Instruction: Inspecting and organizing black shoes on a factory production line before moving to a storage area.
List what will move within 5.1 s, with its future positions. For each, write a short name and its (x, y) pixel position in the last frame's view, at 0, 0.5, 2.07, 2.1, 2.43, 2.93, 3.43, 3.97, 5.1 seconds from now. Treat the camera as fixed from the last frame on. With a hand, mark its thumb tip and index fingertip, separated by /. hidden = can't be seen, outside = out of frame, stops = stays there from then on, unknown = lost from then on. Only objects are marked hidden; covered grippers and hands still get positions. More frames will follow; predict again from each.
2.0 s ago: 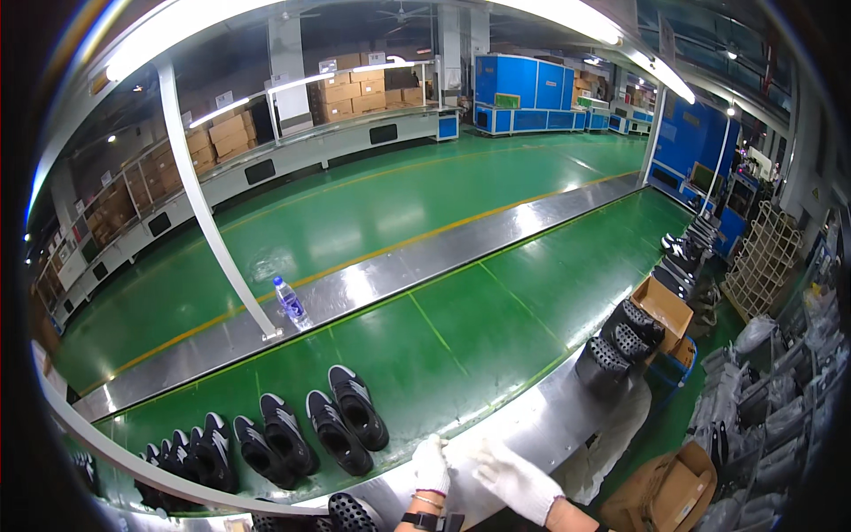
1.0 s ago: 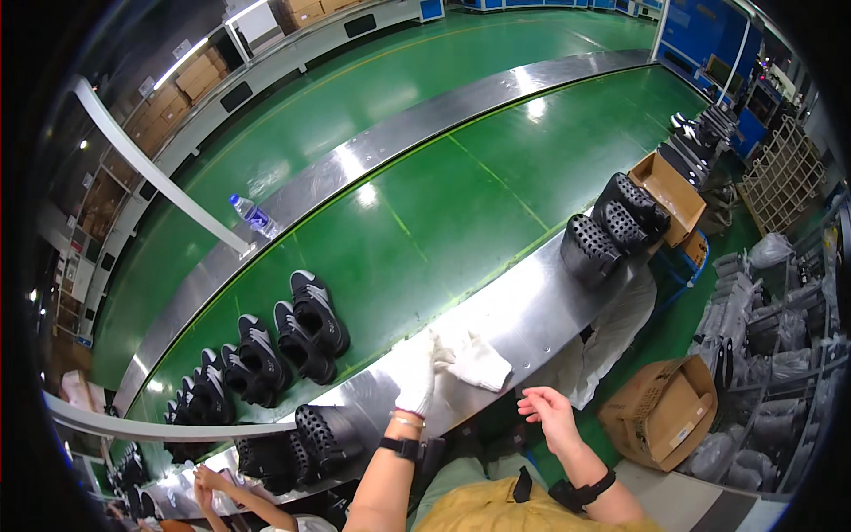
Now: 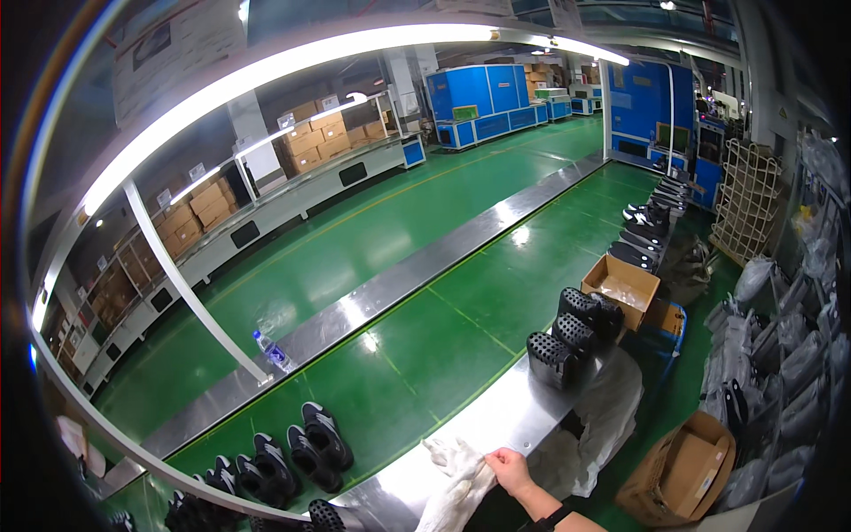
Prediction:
white work glove: (456, 496) (453, 494) (429, 477) (430, 482) (436, 483) hidden hidden hidden (459, 506)
left hand: (467, 487)/(470, 471) (476, 470)/(478, 469) (441, 484)/(424, 470) (441, 485)/(424, 470) (442, 479)/(427, 466) (518, 489)/(516, 479) (563, 488)/(565, 486) (569, 482)/(569, 479) unknown
right hand: (483, 457)/(484, 460) (472, 465)/(469, 468) (446, 502)/(444, 496) (451, 498)/(450, 493) (564, 499)/(563, 495) (626, 521)/(625, 516) unknown

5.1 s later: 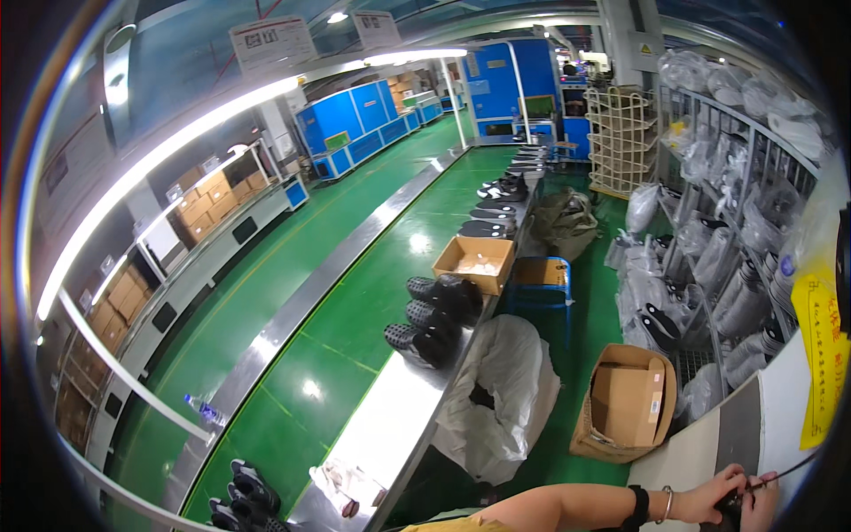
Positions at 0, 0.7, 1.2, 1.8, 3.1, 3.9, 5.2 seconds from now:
brown patterned handbag: (735, 509) (732, 506) (738, 528) (730, 517) (747, 479) (749, 502) (749, 502)
pink and blue tissue packet: hidden hidden hidden (752, 504) (738, 530) (683, 515) (636, 459)
left hand: (713, 517)/(740, 488) outside/(740, 496) outside/(733, 509) (705, 528)/(735, 501) (713, 510)/(734, 484) (683, 506)/(686, 497) (639, 470)/(639, 461)

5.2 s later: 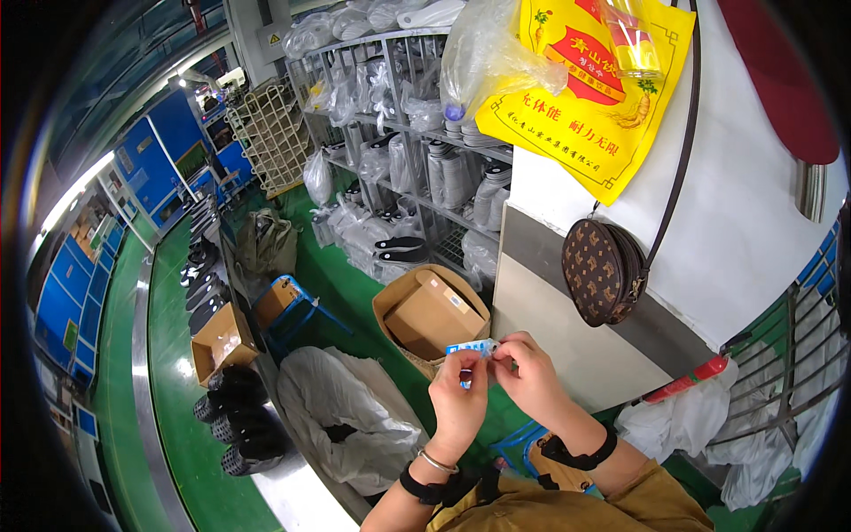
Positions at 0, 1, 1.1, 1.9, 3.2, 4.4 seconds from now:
pink and blue tissue packet: (469, 356) (493, 365) (513, 366) (681, 292) (641, 278) hidden
white tissue: hidden (540, 412) (536, 419) (683, 332) (650, 310) (551, 341)
left hand: (482, 359)/(473, 355) (509, 391)/(478, 333) (518, 390)/(495, 331) (601, 277)/(622, 262) (605, 292)/(613, 275) (553, 324)/(562, 318)
right hand: (494, 364)/(500, 356) (530, 383)/(527, 357) (524, 385)/(525, 364) (689, 300)/(691, 297) (648, 295)/(654, 282) (550, 316)/(545, 286)

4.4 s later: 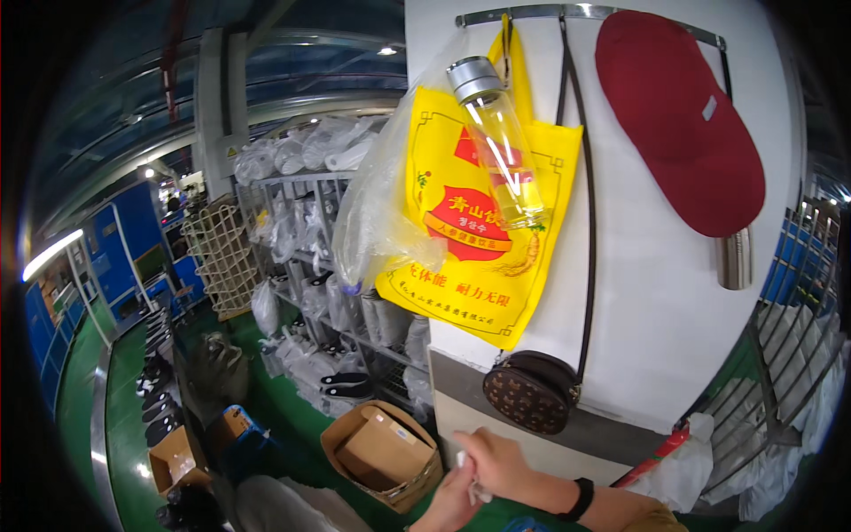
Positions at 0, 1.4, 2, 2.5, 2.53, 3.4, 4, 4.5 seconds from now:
brown cardboard shoebox with lid: (383, 451) (383, 451) (383, 451) (383, 451) (383, 451) (376, 451) (362, 434) (359, 446)
left hand: (469, 466)/(483, 455) outside outside outside outside outside (325, 525)/(326, 529) (342, 475)/(337, 467)
right hand: (468, 458)/(458, 434) outside outside (475, 490)/(474, 491) (471, 483)/(470, 485) (409, 444)/(415, 439) (377, 458)/(382, 455) (369, 491)/(371, 489)

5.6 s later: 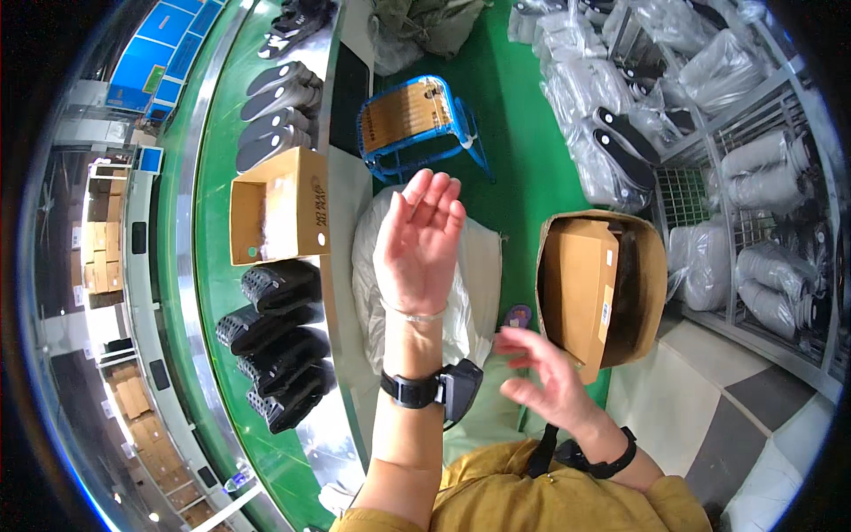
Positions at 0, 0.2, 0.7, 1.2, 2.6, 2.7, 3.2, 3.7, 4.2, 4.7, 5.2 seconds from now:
left hand: (390, 195)/(426, 171) (372, 218)/(424, 176) (236, 357)/(273, 274) (394, 177)/(431, 147) (428, 370)/(426, 372) (429, 362)/(428, 364) (460, 267)/(464, 258) unknown
right hand: (503, 389)/(507, 336) (455, 433)/(456, 379) (440, 495)/(445, 453) (447, 440)/(442, 413) (612, 354)/(609, 351) (604, 370)/(603, 366) (590, 400)/(596, 388) (655, 507)/(661, 498) (614, 523)/(615, 515) (609, 525)/(609, 518) (583, 508)/(582, 503)

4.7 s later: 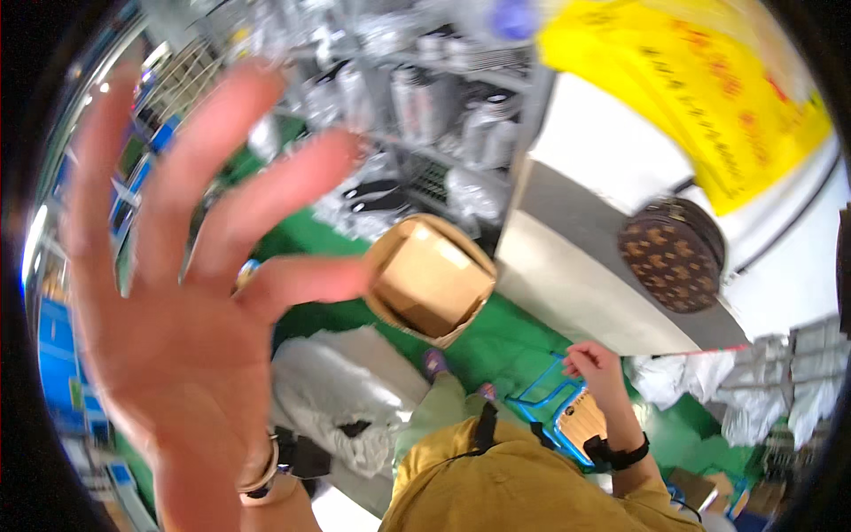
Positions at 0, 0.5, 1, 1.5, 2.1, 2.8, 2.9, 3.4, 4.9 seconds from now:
brown cardboard shoebox with lid: (429, 278) (429, 278) (429, 278) (406, 265) (395, 246) (402, 247) (414, 239) (439, 268) hidden
left hand: (183, 455)/(166, 133) (438, 381)/(432, 372) (412, 419)/(407, 415) (380, 403)/(374, 400) (401, 312)/(397, 306) (400, 360)/(391, 346) (396, 357)/(392, 345) (458, 338)/(458, 321) (526, 320)/(533, 300)
right hand: (572, 354)/(567, 353) (557, 379)/(555, 379) (469, 307)/(475, 293) (456, 293)/(458, 292) (421, 335)/(420, 328) (439, 290)/(440, 275) (442, 285)/(442, 266) (520, 367)/(523, 356) (705, 280)/(721, 271)

